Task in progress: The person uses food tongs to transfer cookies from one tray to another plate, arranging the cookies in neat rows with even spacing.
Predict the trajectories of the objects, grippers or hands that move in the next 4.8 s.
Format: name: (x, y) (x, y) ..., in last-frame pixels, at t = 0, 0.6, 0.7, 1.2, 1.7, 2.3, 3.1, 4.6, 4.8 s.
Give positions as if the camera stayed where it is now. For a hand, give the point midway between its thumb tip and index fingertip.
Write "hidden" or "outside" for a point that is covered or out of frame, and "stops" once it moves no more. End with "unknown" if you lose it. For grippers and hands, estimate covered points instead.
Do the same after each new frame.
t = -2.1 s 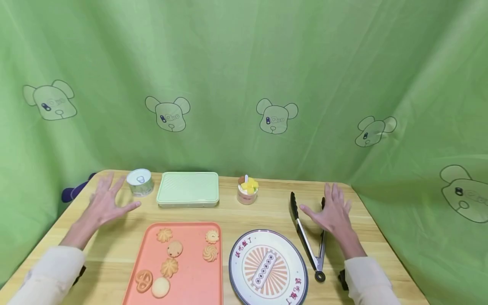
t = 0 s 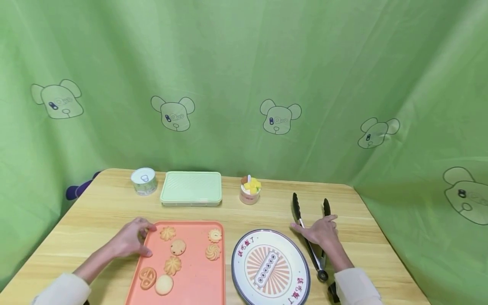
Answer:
black-tipped metal tongs: (314, 237) (318, 235) (317, 232) (310, 226) (300, 226) (284, 231) (263, 240) (254, 247) (254, 245)
right hand: (324, 217) (326, 218) (326, 217) (314, 212) (300, 213) (281, 224) (262, 237) (252, 248) (253, 246)

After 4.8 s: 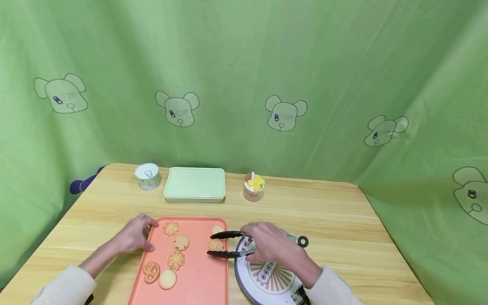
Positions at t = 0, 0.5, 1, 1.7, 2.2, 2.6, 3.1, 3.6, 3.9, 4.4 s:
black-tipped metal tongs: (257, 242) (271, 242) (292, 243) (307, 253) (306, 253) (292, 242) (271, 232) (261, 230) (258, 230) (255, 230)
swirl cookie: (216, 246) (228, 240) (246, 234) (261, 244) stops
right hand: (256, 243) (269, 239) (288, 239) (302, 249) (301, 249) (289, 239) (268, 231) (260, 230) (257, 229) (255, 230)

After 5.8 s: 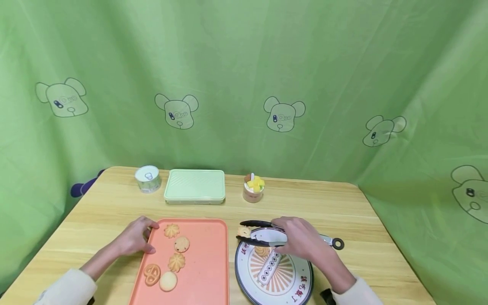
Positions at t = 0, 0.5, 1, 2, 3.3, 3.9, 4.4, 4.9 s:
black-tipped metal tongs: (289, 236) (312, 243) (327, 251) (322, 250) (242, 236) (226, 238) (223, 238) (230, 236)
small scalloped cookie with dark specks: (244, 232) (264, 235) (277, 241) (276, 248) stops
right hand: (285, 235) (306, 239) (318, 248) (315, 248) (242, 234) (226, 240) (223, 242) (229, 239)

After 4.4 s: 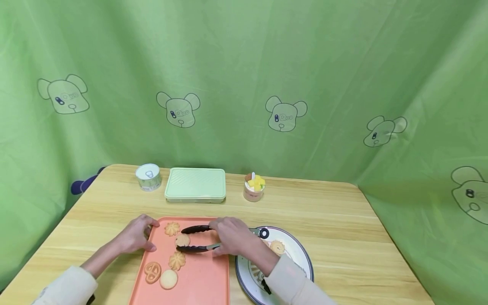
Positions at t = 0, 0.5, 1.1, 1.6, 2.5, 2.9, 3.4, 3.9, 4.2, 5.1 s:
black-tipped metal tongs: (223, 236) (231, 235) (252, 239) (277, 245) (304, 262) (306, 266) (292, 258) (262, 250) (245, 249) (223, 251)
round chocolate chip cookie: (183, 241) (188, 237) (206, 239) (229, 242) (253, 259) (255, 263) stops
right hand: (224, 240) (230, 237) (250, 239) (274, 243) (299, 259) (300, 263) (287, 256) (259, 248) (243, 249) (222, 255)

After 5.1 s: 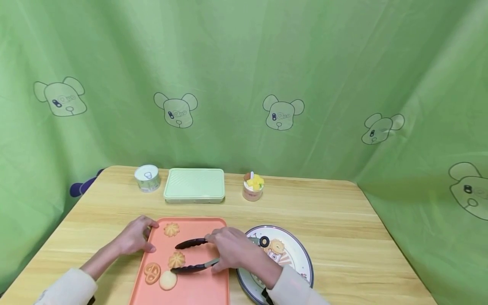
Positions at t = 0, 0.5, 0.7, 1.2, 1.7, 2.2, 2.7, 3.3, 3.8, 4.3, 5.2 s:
black-tipped metal tongs: (222, 251) (221, 251) (225, 248) (243, 246) (264, 247) (295, 255) (320, 266) (328, 275) (323, 271) (291, 260) (238, 257)
ridged flower-shaped cookie: (177, 260) (177, 258) (180, 254) (196, 249) (215, 246) (242, 247) (263, 255) (270, 262) stops
right hand: (221, 254) (221, 254) (225, 250) (240, 246) (262, 246) (291, 251) (313, 261) (319, 269) (314, 265) (287, 255) (235, 258)

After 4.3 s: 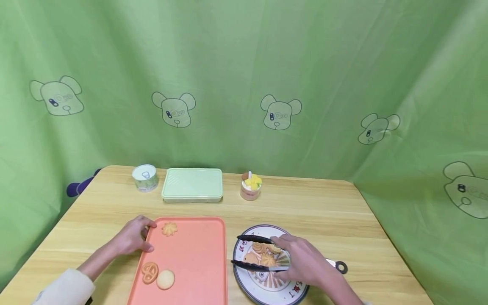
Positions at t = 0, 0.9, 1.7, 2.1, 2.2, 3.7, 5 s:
black-tipped metal tongs: (289, 258) (236, 256) (215, 264) (212, 266) (213, 266) (234, 251) (308, 250)
plain pale round cookie: (165, 279) (165, 279) (165, 279) (167, 277) (167, 275) (188, 256) (256, 240)
right hand: (284, 254) (233, 257) (215, 269) (214, 273) (214, 273) (232, 254) (301, 246)

